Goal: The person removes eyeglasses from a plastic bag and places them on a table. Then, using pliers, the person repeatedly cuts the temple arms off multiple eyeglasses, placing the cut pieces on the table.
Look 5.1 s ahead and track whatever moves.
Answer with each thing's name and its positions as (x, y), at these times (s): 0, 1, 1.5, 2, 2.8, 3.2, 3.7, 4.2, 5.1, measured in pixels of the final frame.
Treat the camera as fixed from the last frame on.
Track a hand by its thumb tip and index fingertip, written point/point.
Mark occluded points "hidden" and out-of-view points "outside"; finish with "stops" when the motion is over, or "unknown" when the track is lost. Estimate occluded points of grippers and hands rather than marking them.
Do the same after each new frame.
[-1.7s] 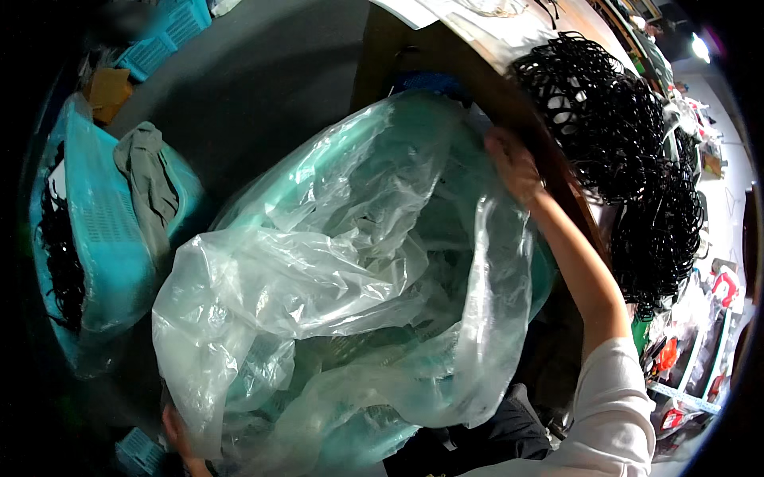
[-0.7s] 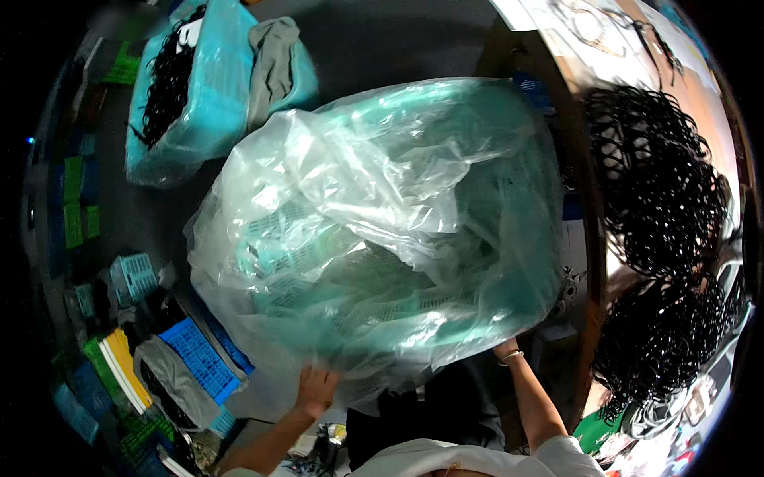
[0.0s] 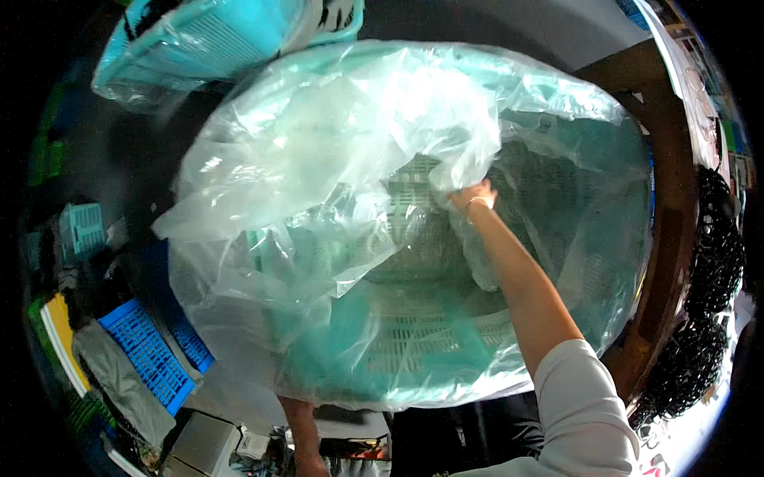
clear plastic liner bag: (400, 227) (471, 212) (640, 342) stops
large bundle of black eyeglass frames: (686, 364) (686, 364) (686, 364) (684, 370) (699, 381) (703, 391) hidden hidden (701, 370)
left hand: (290, 381)/(282, 373) (353, 263)/(351, 233) (549, 410)/(557, 377) (631, 419)/(634, 392) (679, 391)/(685, 366) (682, 406)/(705, 384) unknown
right hand: (453, 196)/(469, 176) (481, 283)/(484, 262) (697, 413)/(696, 398) (690, 371)/(696, 362) (690, 397)/(698, 365) (682, 412)/(689, 379) (683, 419)/(695, 381) (691, 424)/(699, 396) (696, 373)/(699, 348)

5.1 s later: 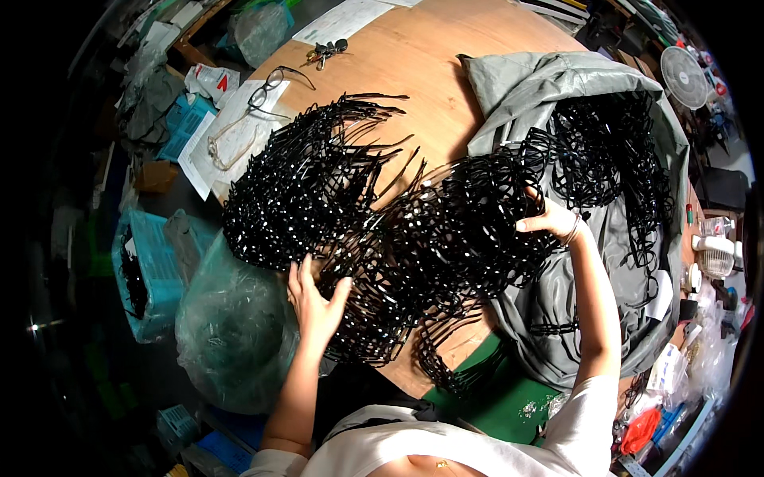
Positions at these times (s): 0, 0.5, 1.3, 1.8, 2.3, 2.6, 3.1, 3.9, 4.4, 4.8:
large bundle of black eyeglass frames: (436, 250) (389, 279) (361, 299) (275, 333) (235, 344) (251, 297) (252, 295) (247, 300) stops
left hand: (357, 285)/(320, 257) (329, 329)/(291, 308) (316, 359)/(323, 343) (263, 378)/(259, 356) (226, 376)/(227, 369) (237, 322)/(234, 328) (268, 323)/(255, 309) (271, 300)/(258, 280) (281, 269)/(249, 250) (282, 258)/(244, 235)
right hand: (515, 230)/(504, 192) (479, 276)/(473, 228) (440, 311)/(424, 266) (383, 357)/(360, 352) (247, 353)/(250, 327) (265, 286)/(278, 279) (266, 287)/(284, 261) (306, 267)/(317, 244) (392, 181)/(405, 182) (331, 223)/(351, 189)

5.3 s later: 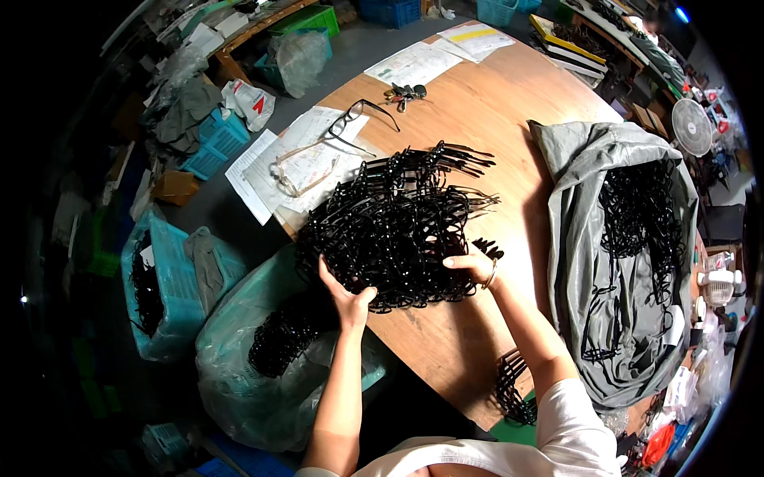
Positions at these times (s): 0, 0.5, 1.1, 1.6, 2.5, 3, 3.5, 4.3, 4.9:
second bundle of black eyeglass frames: (388, 238) (429, 323) (392, 263) (382, 269) (498, 276) (476, 288) (415, 308) (277, 358) (312, 369)
left hand: (370, 291)/(326, 253) (395, 371)/(384, 343) (324, 263)/(305, 274) (336, 269)/(313, 259) (524, 289)/(466, 274) (394, 363)/(360, 355) (364, 348)/(340, 340) (261, 404)/(252, 401) (294, 399)/(281, 399)
right hand: (446, 264)/(432, 239) (461, 315)/(458, 289) (411, 173)/(430, 192) (368, 245)/(369, 236) (549, 287)/(540, 266) (526, 291)/(515, 273) (505, 310)/(494, 292) (324, 373)/(319, 364) (341, 369)/(358, 367)

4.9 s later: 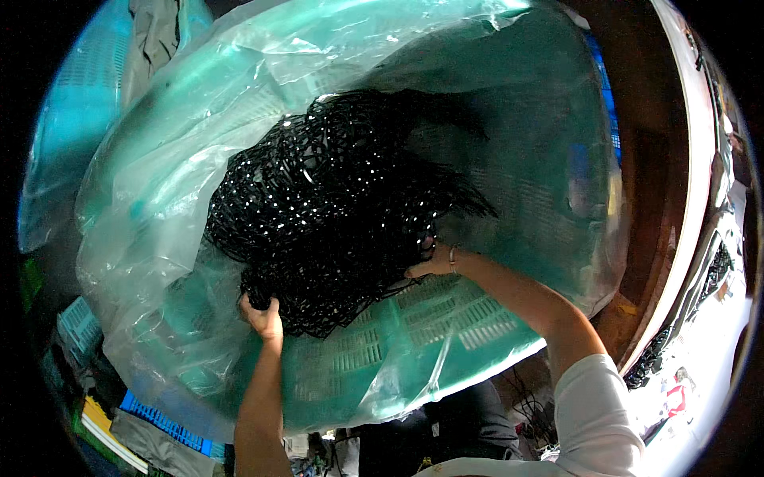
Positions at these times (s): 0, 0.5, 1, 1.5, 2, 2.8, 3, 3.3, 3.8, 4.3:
second bundle of black eyeglass frames: (346, 256) (343, 264) (353, 249) (458, 283) stops
small stack of black eyeglass frames: (645, 366) (645, 366) (645, 366) (645, 366) (645, 366) (639, 360) (641, 350) (664, 257) (670, 290) (670, 290)
grey fabric sack: (698, 298) (698, 298) (698, 298) (698, 298) (698, 298) (698, 298) (698, 298) (698, 298) (698, 298) (686, 281)
left hand: (272, 294)/(247, 289) (381, 314)/(398, 293) (364, 325)/(384, 306) (504, 376)/(513, 350) (620, 395)/(636, 380) (603, 377)/(615, 363) (617, 377)/(622, 368) (639, 310)/(650, 298) (704, 298)/(706, 283) (730, 230)/(737, 215)
right hand: (409, 269)/(411, 256) (413, 280)/(408, 253) (541, 416)/(513, 367) unknown

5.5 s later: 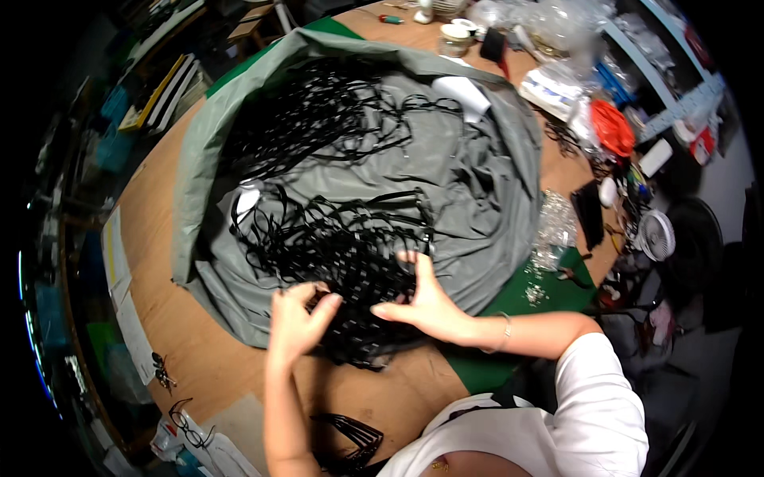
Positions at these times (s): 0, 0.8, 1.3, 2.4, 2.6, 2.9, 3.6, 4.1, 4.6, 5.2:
small stack of black eyeglass frames: (346, 444) (334, 445) (326, 445) (332, 448) stops
tangled bunch of black eyeglass frames: (340, 274) (420, 295) stops
left hand: (337, 296)/(324, 292) (392, 308)/(355, 286) (378, 429)/(355, 417) (529, 378)/(521, 373) (522, 376)/(513, 371) (491, 388)/(483, 380) (450, 399)/(441, 388) (488, 408)/(472, 401) (508, 322)/(505, 309) (545, 361)/(543, 360)
right hand: (376, 308)/(402, 256) (453, 331)/(456, 325) (509, 356)/(505, 348) (530, 291)/(526, 262) (529, 289)/(524, 261) (529, 298)/(524, 275) (514, 317)/(517, 292) (511, 269)/(518, 256) (545, 319)/(545, 304) (576, 286)/(582, 275)

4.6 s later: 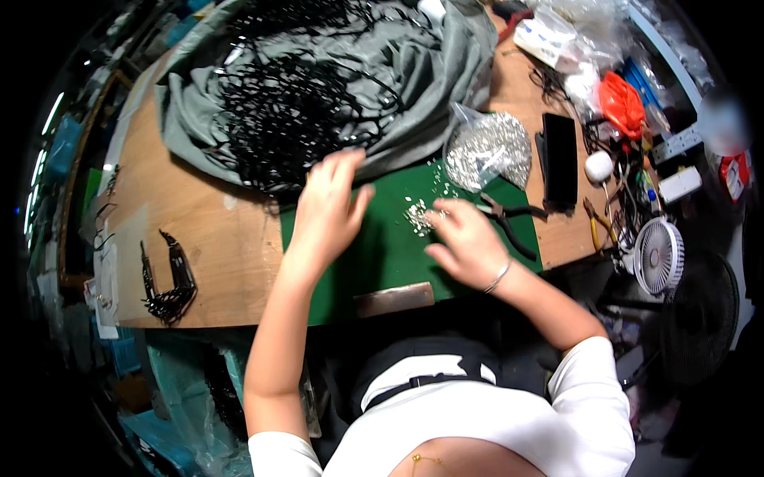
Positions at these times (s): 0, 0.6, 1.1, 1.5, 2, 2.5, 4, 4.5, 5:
black-handled pliers: (507, 219) (511, 207) (481, 236) (445, 224) (438, 222) (429, 239) (419, 280) (433, 231) (424, 248)
single black eyeglass frame: hidden (370, 208) (331, 263) (332, 244) (354, 234) (350, 234) (356, 238) (376, 289) (384, 297)
left hand: (362, 192)/(355, 159) (330, 193)/(345, 212) (379, 310)/(324, 269) (390, 301)/(310, 251) (411, 287)/(345, 238) (414, 287)/(346, 240) (397, 301)/(343, 238) (401, 337)/(357, 292) (401, 319)/(392, 300)
right hand: (439, 245)/(440, 214) (509, 228)/(522, 216) (462, 251)/(460, 237) (457, 235)/(460, 225) (453, 237)/(451, 221) (409, 267)/(416, 262) (431, 300)/(433, 286) (447, 251)/(446, 235) (433, 266)/(430, 252)

